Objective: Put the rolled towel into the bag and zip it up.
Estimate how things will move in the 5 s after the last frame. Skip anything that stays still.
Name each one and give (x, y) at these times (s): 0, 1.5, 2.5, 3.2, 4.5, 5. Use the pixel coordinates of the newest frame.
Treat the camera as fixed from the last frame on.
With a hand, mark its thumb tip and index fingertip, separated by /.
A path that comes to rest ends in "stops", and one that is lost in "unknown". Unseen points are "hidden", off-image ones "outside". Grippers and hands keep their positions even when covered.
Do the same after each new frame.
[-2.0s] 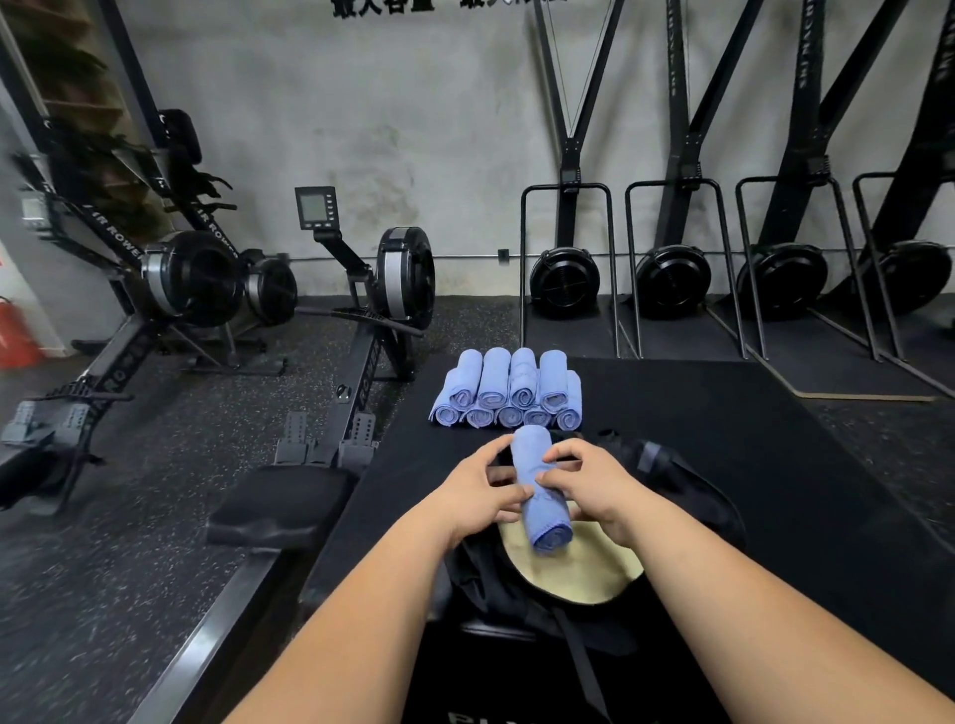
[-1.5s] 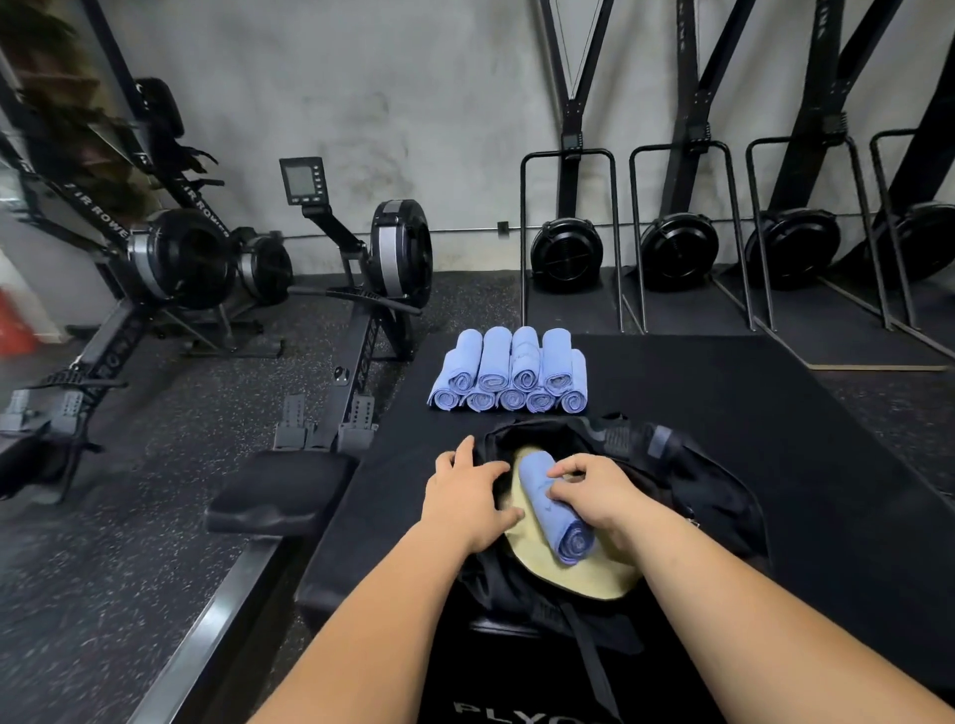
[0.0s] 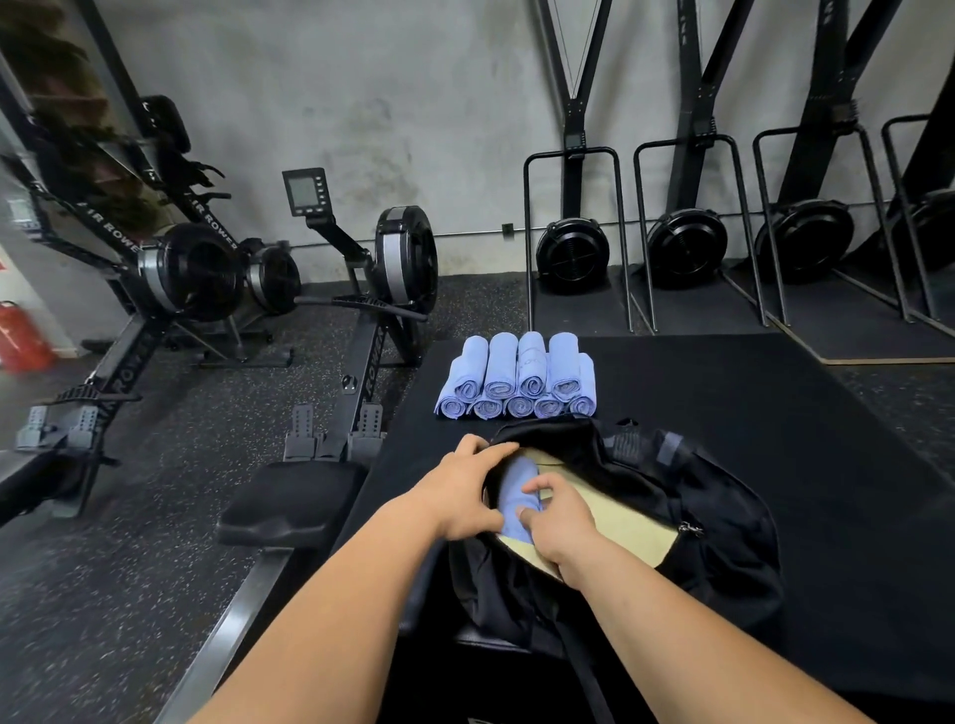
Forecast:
rolled blue towel: (564, 366) (560, 358) (573, 361) (571, 503) (529, 499) (530, 507)
black duffel bag with pale lining: (609, 534) (576, 532) (578, 535) (603, 547) (598, 532) (591, 539)
left hand: (497, 519)/(515, 444) (495, 457)/(504, 437) (509, 457)/(506, 434) (528, 546)/(496, 479) (514, 537)/(500, 472) (507, 503)/(507, 448)
right hand: (527, 514)/(525, 494) (554, 385)/(569, 360) (585, 388)/(590, 366) (619, 548)/(613, 517) (532, 538)/(539, 496) (546, 475)/(543, 460)

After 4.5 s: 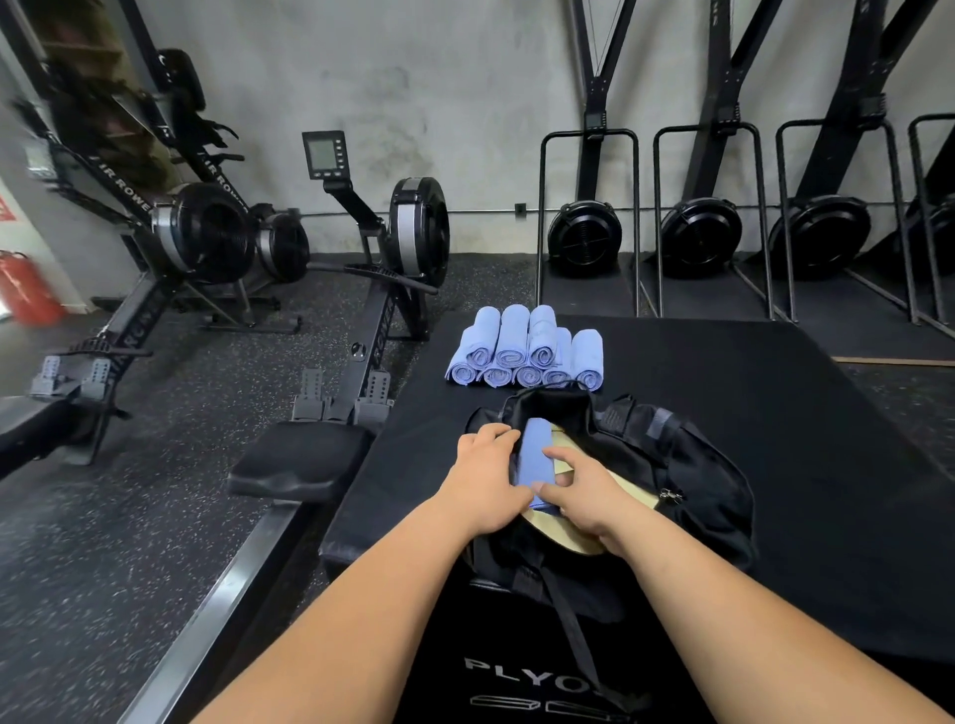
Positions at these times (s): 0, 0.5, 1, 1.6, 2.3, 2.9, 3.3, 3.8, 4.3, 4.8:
rolled blue towel: (536, 460) (536, 467) (544, 479) stops
rolled blue towel: (588, 358) (588, 358) (588, 358) (588, 355) (587, 351) (603, 349) (604, 350) (574, 417) (605, 483) (609, 447)
black duffel bag with pale lining: (600, 493) (593, 499) (581, 507) (574, 503) (574, 503) (574, 503) (574, 503) (574, 503) (588, 498) (591, 485)
left hand: (522, 489)/(511, 431) (517, 458)/(519, 408) (543, 425)/(541, 384) (560, 422)/(542, 390) (568, 431)/(540, 393) (567, 434)/(538, 391) (564, 428)/(548, 395) (575, 435)/(574, 402) (550, 468)/(556, 438) (556, 487)/(548, 442)
right hand: (538, 493)/(546, 457) (555, 435)/(553, 422) (590, 375)/(591, 366) (586, 367)/(597, 349) (572, 367)/(586, 361) (616, 359)/(619, 344) (621, 369)/(622, 350) (604, 449)/(608, 434) (609, 479)/(644, 475) (627, 455)/(649, 439)

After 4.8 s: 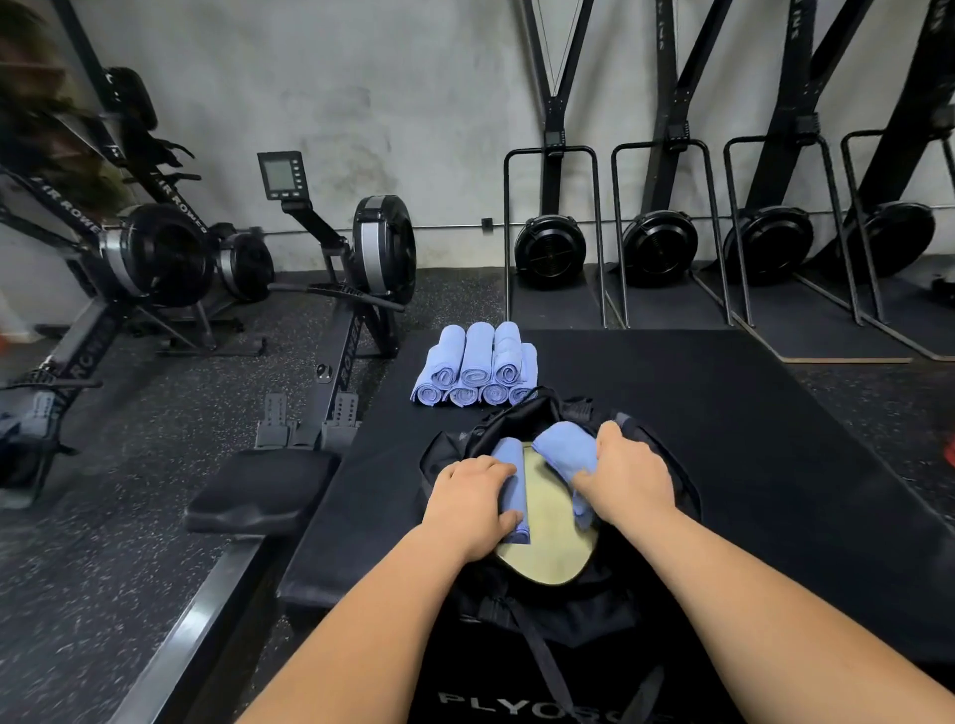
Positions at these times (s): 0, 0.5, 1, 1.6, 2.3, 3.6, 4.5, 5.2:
rolled blue towel: (512, 490) (505, 485) (497, 486) (512, 447) stops
rolled blue towel: (573, 464) (542, 484) stops
rolled blue towel: (507, 352) (507, 352) (507, 352) (507, 352) (506, 351) (531, 350) (548, 451) (609, 514)
left hand: (521, 509)/(513, 463) (518, 511)/(507, 460) (513, 510)/(500, 454) (511, 442)/(503, 411) (519, 447)/(500, 414) (509, 436)/(494, 405) (540, 454)/(522, 421) (555, 505)/(556, 472)
right hand: (590, 473)/(610, 455) (537, 492)/(553, 456) (529, 499)/(548, 467) (560, 388)/(556, 388) (506, 372)/(523, 351) (548, 363)/(541, 366) (558, 438)/(571, 469) (592, 484)/(624, 490)

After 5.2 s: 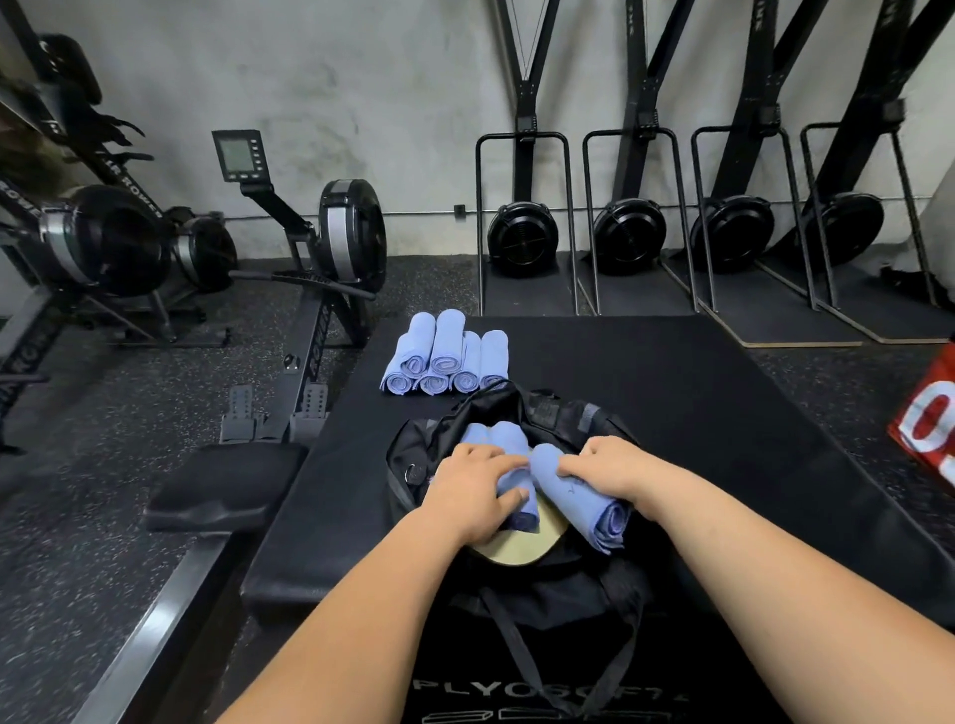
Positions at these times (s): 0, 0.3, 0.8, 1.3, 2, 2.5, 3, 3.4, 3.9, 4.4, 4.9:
rolled blue towel: (577, 497) (572, 475) (552, 467) (558, 478) (547, 475) (542, 478) (549, 488) stops
rolled blue towel: (494, 360) (494, 360) (494, 360) (494, 360) (494, 360) (494, 360) (494, 360) (494, 360) (493, 352) (505, 340) (529, 351)
left hand: (525, 490)/(525, 457) (525, 495)/(520, 473) (526, 515)/(518, 477) (545, 499)/(558, 465) (526, 484)/(534, 445) (516, 503)/(520, 461) (526, 439)/(510, 390) (538, 446)/(504, 395) (537, 448)/(504, 402) (536, 444)/(503, 397) (520, 395)/(500, 362)
right hand: (560, 468)/(591, 473) (566, 449)/(590, 460) (541, 451)/(564, 457) (591, 470)/(585, 462) (540, 503)/(555, 460) (528, 468)/(540, 445) (521, 377)/(522, 361) (505, 364)/(509, 349) (482, 375)/(484, 361) (508, 352)/(512, 339) (551, 380)/(548, 357)

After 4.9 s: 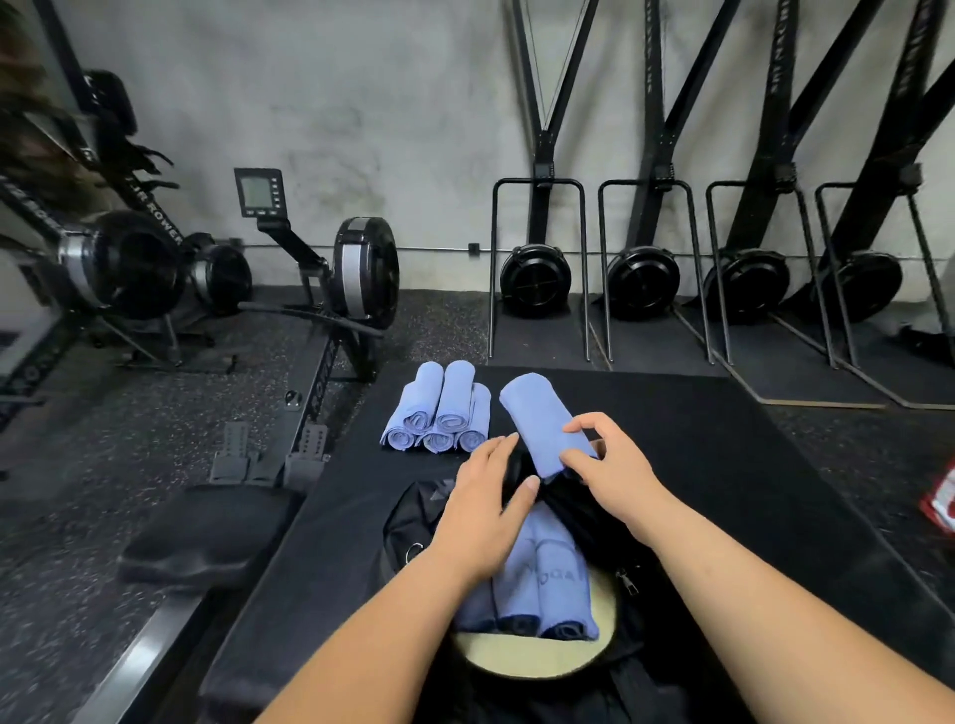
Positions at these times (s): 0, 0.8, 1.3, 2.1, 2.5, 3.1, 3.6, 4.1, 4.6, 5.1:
rolled blue towel: (545, 425) (599, 505) (633, 572) (600, 538) (599, 558) (610, 576) (610, 578) (601, 575) (607, 593) (597, 604)
black duffel bag with pale lining: (525, 590) (525, 590) (534, 592) (531, 585) (524, 595) (532, 597) (538, 605) (539, 606) (539, 606) (527, 597)
left hand: (534, 478)/(513, 434) (558, 530)/(562, 482) (532, 522)/(553, 487) (566, 535)/(583, 475) (585, 595)/(578, 506) (613, 587)/(601, 540) (612, 608)/(604, 546) (579, 603)/(588, 603) (521, 565)/(535, 538) (467, 492)/(462, 448)
right hand: (568, 459)/(565, 432) (592, 502)/(624, 489) (631, 567)/(613, 515) (598, 530)/(598, 502) (615, 556)/(615, 517) (651, 596)/(629, 556) (663, 647)/(674, 604) (625, 586)/(601, 545) (594, 577)/(587, 568) (523, 458)/(515, 437)

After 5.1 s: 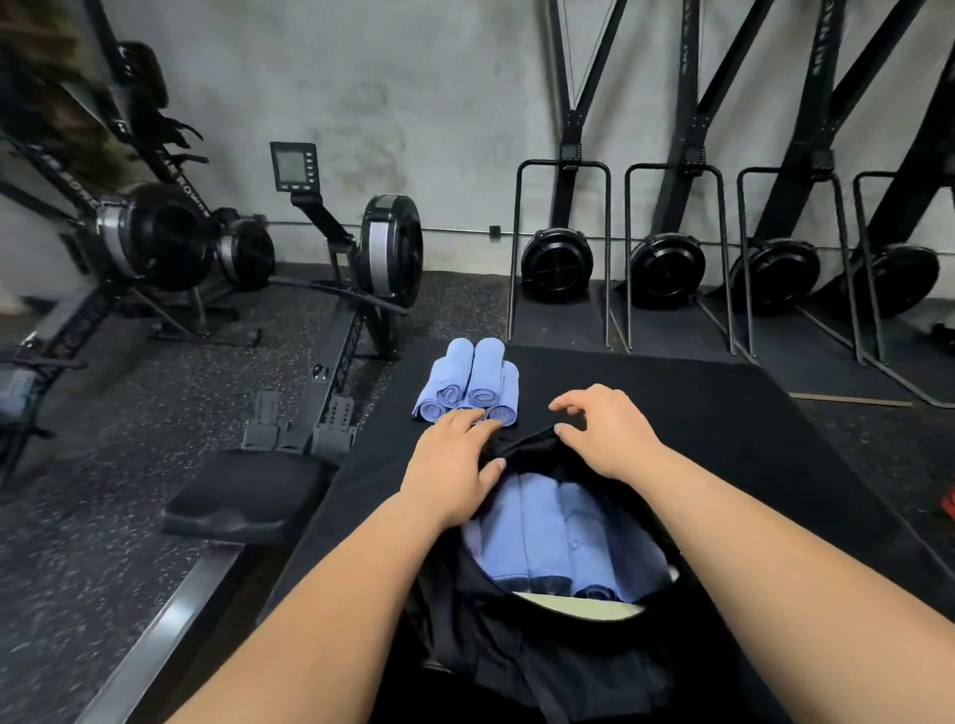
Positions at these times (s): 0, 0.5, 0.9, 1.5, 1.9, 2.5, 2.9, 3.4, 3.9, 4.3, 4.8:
rolled blue towel: (485, 372) (481, 369) (482, 370) (484, 364) (461, 396) (505, 469) (515, 489) (548, 532) (480, 500) stops
black duffel bag with pale lining: (555, 560) (545, 555) (545, 555) (545, 555) (545, 555) (545, 555) (558, 552) (563, 549) (567, 543) stops
left hand: (503, 458)/(498, 418) (449, 423)/(443, 415) (424, 433)/(433, 436) (435, 394)/(440, 391) (455, 404)/(436, 384) (489, 491)/(459, 441) (469, 521)/(476, 488) (472, 542)/(459, 467) (449, 532)/(444, 440) (448, 516)/(445, 437) (453, 480)/(456, 418)
right hand: (557, 429)/(549, 409) (485, 405)/(484, 381) (463, 407)/(470, 380) (481, 390)/(480, 362) (490, 455)/(463, 434) (512, 468)/(524, 466) (523, 497)/(530, 483) (553, 520)/(560, 520) (488, 498)/(500, 480) (475, 503)/(484, 482) (489, 475)/(482, 467)

